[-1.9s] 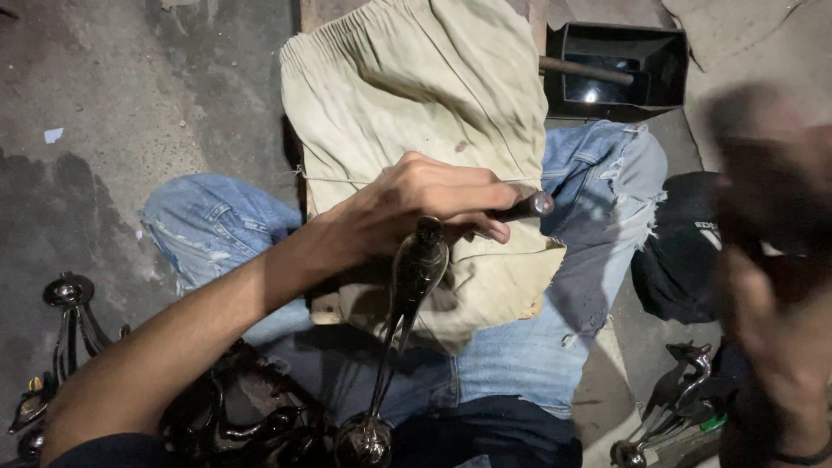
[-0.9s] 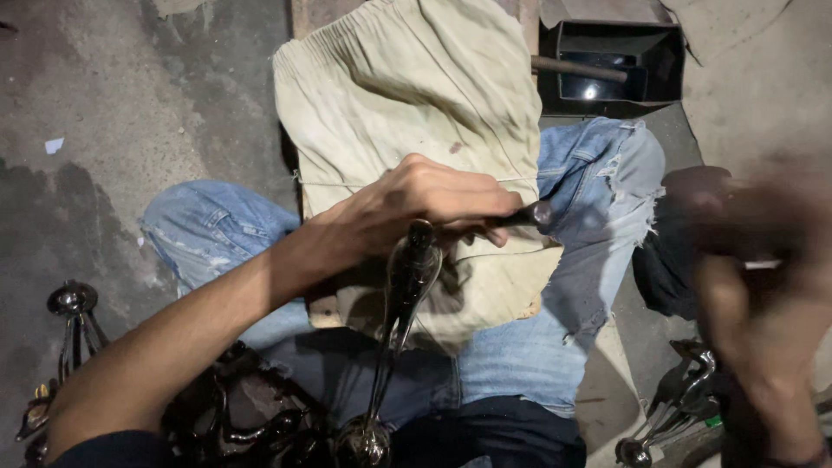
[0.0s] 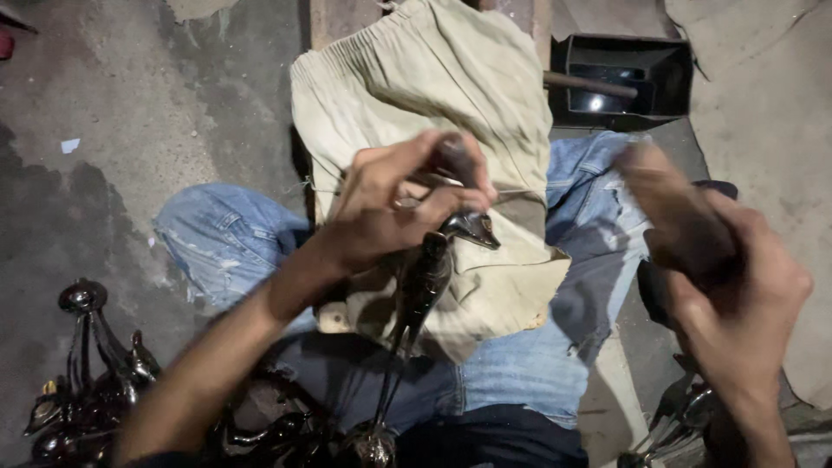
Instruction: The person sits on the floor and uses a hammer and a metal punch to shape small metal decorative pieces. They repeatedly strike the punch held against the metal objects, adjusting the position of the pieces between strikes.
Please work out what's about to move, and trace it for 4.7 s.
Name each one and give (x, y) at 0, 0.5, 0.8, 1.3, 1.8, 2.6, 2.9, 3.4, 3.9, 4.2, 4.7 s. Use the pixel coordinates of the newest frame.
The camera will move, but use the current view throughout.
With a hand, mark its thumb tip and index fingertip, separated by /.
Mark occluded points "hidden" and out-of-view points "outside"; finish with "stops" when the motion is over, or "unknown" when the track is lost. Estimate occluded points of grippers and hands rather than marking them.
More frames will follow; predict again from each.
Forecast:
wooden mallet stick: (679, 214) (639, 170) (617, 141) (554, 85) (511, 122) (546, 82) (533, 132) (665, 81) (759, 94) (671, 94) (599, 133)
metal punch: (454, 162) (466, 179) (457, 160) (459, 167) (462, 177) (467, 173) (472, 186) (461, 156) (494, 183) stops
dark metal deer figurine: (416, 302) (429, 301) (435, 297) (434, 294) (433, 296) (434, 296) (432, 296) (432, 299) (443, 301) stops
left hand: (479, 187)/(484, 176) (489, 212)/(478, 185) (473, 195)/(473, 181) (482, 200)/(480, 188) (479, 204)/(465, 187) (487, 212)/(477, 190) (478, 216)/(486, 205) (483, 201)/(478, 168) (499, 215)/(497, 205) (493, 208)/(493, 198) (493, 215)/(493, 215)
right hand: (669, 254)/(699, 191) (660, 223)/(677, 167) (656, 206)/(681, 120) (656, 118)/(610, 42) (627, 108)/(543, 53) (662, 112)/(596, 29) (628, 136)/(570, 68) (690, 173)/(684, 84) (666, 182)/(685, 115) (706, 155)/(729, 82) (686, 146)/(645, 77)

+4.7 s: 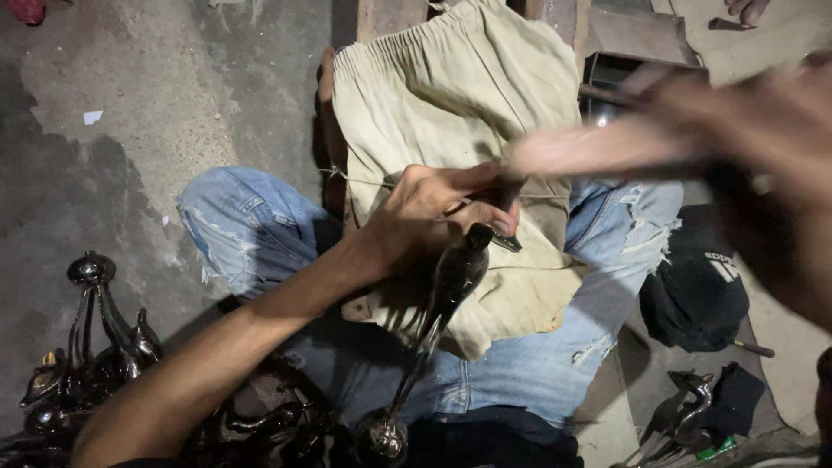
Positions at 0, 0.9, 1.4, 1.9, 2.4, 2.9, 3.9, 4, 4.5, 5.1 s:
wooden mallet stick: (618, 149) (628, 128) (745, 47) (641, 129) (787, 113) (663, 150) (775, 169) (648, 185) (662, 228) (696, 211)
metal punch: (506, 190) (515, 188) (518, 179) (521, 183) (530, 194) (541, 203) (541, 208) (535, 207) (541, 187) (574, 205)
left hand: (506, 221)/(506, 221) (513, 214)/(517, 207) (513, 213)/(512, 200) (479, 221)/(524, 185) (458, 229)/(530, 188) (519, 239)/(543, 194) (523, 231)/(530, 197) (515, 227)/(528, 202) (507, 196)/(537, 171) (541, 221)/(585, 187)
right hand: (700, 168)/(667, 98) (707, 139)/(672, 58) (725, 140)/(709, 56) (708, 162)/(682, 88) (715, 168)/(697, 86) (715, 193)/(695, 121) (697, 199)/(714, 150) (706, 244)/(708, 159) (621, 258)/(646, 228) (652, 230)/(685, 196)

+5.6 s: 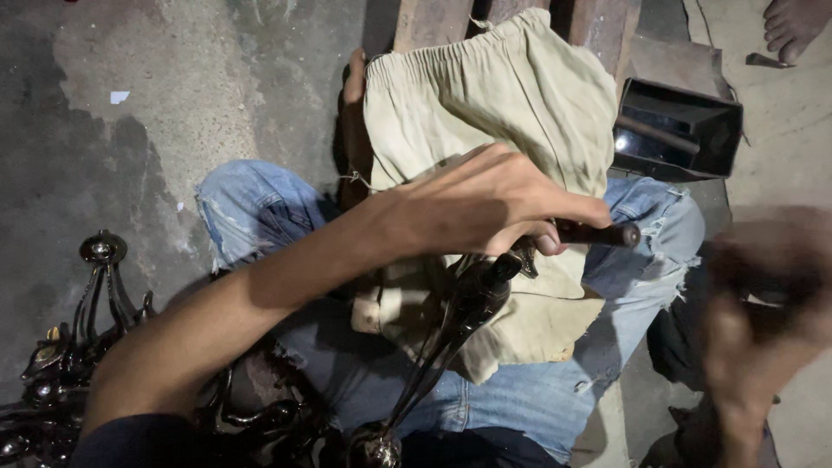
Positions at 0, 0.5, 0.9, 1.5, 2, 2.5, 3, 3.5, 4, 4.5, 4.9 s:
wooden mallet stick: (767, 260) (674, 249) (776, 184) (617, 166) (723, 160) (770, 170) (697, 159) (737, 189) (709, 186) (736, 207) (712, 171)
metal punch: (598, 234) (573, 217) (554, 188) (545, 188) (561, 191) (556, 184) (553, 191) (542, 179) (562, 193) (569, 198) (561, 186)
dark metal deer figurine: (459, 322) (442, 316) (439, 305) (432, 295) (432, 295) (436, 302) (429, 294) stops
left hand: (560, 238)/(608, 214) (539, 205)/(585, 203) (528, 202)/(523, 184) (517, 201)/(539, 167) (517, 195)/(559, 171) (519, 198)/(552, 170) (517, 198)/(554, 170) (511, 208)/(541, 160) (528, 208)/(564, 176) (529, 213)/(566, 177) (526, 211)/(558, 169)
right hand: (725, 264)/(757, 227) (663, 284)/(688, 238) (701, 221)/(747, 167) (662, 209)/(651, 131) (690, 196)/(751, 129) (720, 186)/(734, 167) (675, 220)/(685, 164) (657, 225)/(725, 182) (644, 223)/(704, 182) (666, 223)/(698, 182) (663, 217)/(730, 147)

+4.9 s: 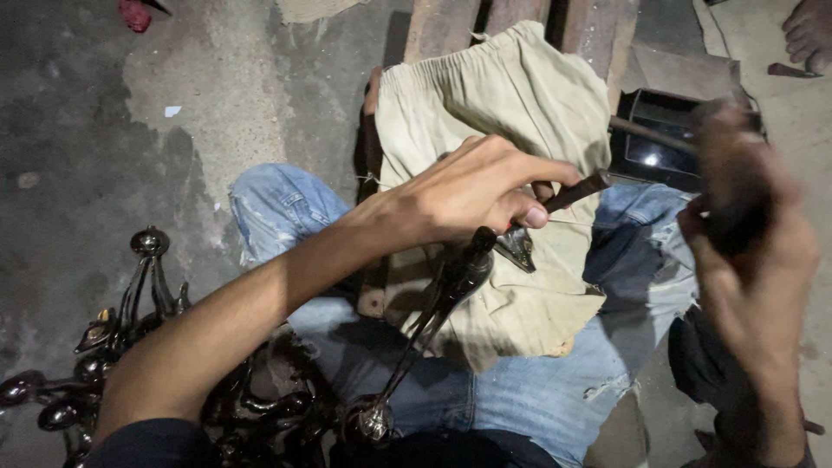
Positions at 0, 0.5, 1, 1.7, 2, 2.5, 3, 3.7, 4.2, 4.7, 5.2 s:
wooden mallet stick: (731, 179) (634, 189) (639, 196) (742, 226) (756, 202) (655, 168) (628, 177) (722, 127) (688, 127) (654, 185) outside
metal punch: (573, 194) (562, 190) (560, 190) (535, 168) (546, 178) (548, 182) (546, 184) (548, 184) (540, 178) (535, 169) (498, 172)
dark metal deer figurine: (445, 295) (443, 295) (440, 295) (439, 297) (448, 296) (450, 294) (452, 295) (446, 292) (443, 290) (469, 288) (461, 293)
left hand: (537, 218)/(571, 178) (530, 214)/(560, 172) (520, 214)/(551, 182) (525, 213)/(546, 166) (531, 218)/(552, 159) (528, 210)/(549, 170) (533, 220)/(548, 166) (526, 216)/(545, 177) (521, 214)/(539, 183) (532, 194)/(551, 154) (518, 211)/(521, 179)
right hand: (682, 227)/(747, 155) (648, 248)/(656, 167) (654, 245)/(669, 177) (658, 264)/(708, 249) (674, 247)/(707, 230) (645, 219)/(680, 141) (638, 233)/(680, 170) (633, 215)/(703, 130) (644, 208)/(703, 126) (650, 253)/(685, 178) (754, 228)/(755, 218)

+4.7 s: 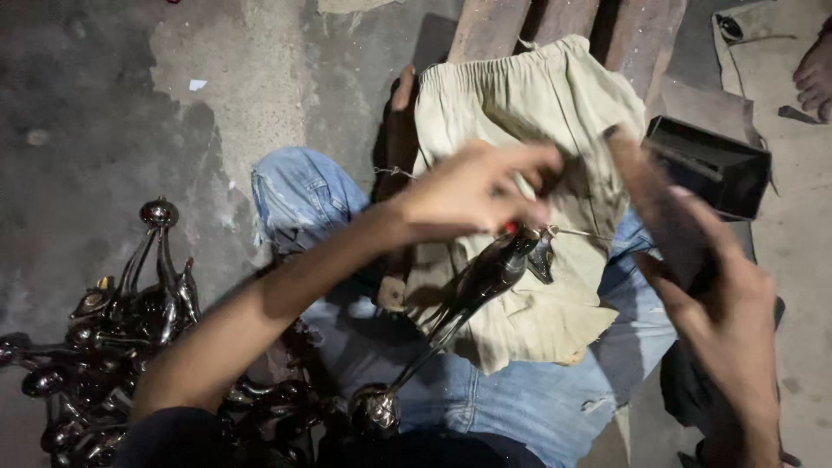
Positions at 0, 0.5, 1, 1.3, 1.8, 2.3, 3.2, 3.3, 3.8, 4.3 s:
wooden mallet stick: (660, 211) outside outside outside outside (823, 22) outside (805, 53) outside (687, 119)
metal punch: (549, 182) (528, 178) (590, 182) (587, 181) (564, 169) (570, 154) (589, 155) (596, 152) (598, 156) (584, 173)
dark metal deer figurine: (472, 292) (465, 298) (471, 296) (472, 296) (466, 271) (468, 271) stops
left hand: (544, 206)/(565, 170) (544, 218)/(549, 188) (560, 219)/(594, 168) (551, 227)/(584, 173) (547, 190)/(569, 170) (557, 182)/(583, 152) (572, 186)/(595, 133) (573, 185)/(602, 133) (584, 179)/(609, 137) (563, 180)/(581, 161)
right hand: (650, 276)/(692, 206) (753, 261)/(755, 252) (792, 246)/(799, 230) (781, 203)/(785, 182) (735, 106)/(726, 73) (737, 92)/(727, 48) (738, 72)/(727, 9) (735, 72)/(722, 4) (736, 58)/outside (745, 97)/(725, 4)

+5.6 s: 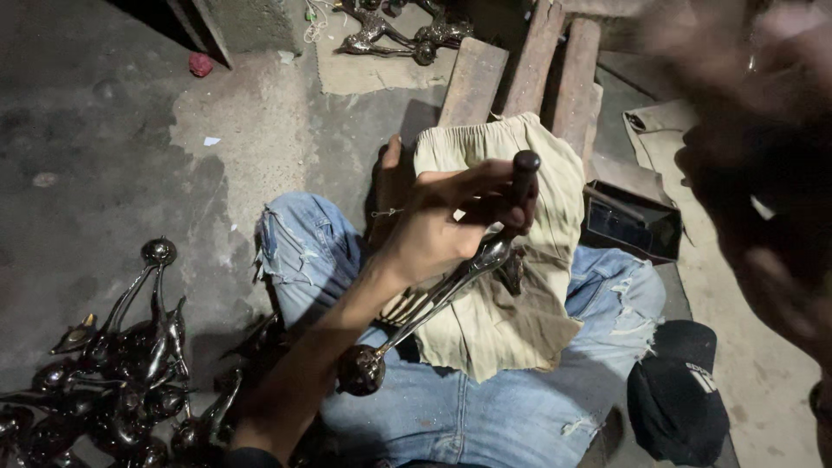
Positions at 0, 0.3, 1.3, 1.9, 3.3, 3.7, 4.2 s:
wooden mallet stick: (728, 65) (638, 147) (606, 276) (645, 284) (623, 251) (630, 241) (615, 242)
metal punch: (523, 179) (453, 148) hidden (384, 125) (519, 245) (522, 240) (517, 238)
dark metal deer figurine: (462, 276) (457, 277) (457, 277) (457, 277) (423, 303) stops
left hand: (490, 222)/(523, 180) (472, 183)/(491, 167) (349, 459)/(373, 441) (405, 165)/(401, 137) (500, 270)/(529, 232) (502, 265)/(525, 227) (497, 265)/(519, 234)
right hand: (673, 177)/(684, 90) (679, 198)/(698, 107) (591, 307)/(619, 276) (608, 310)/(635, 297) (589, 285)/(619, 232) (601, 286)/(647, 243) (585, 285)/(627, 227)

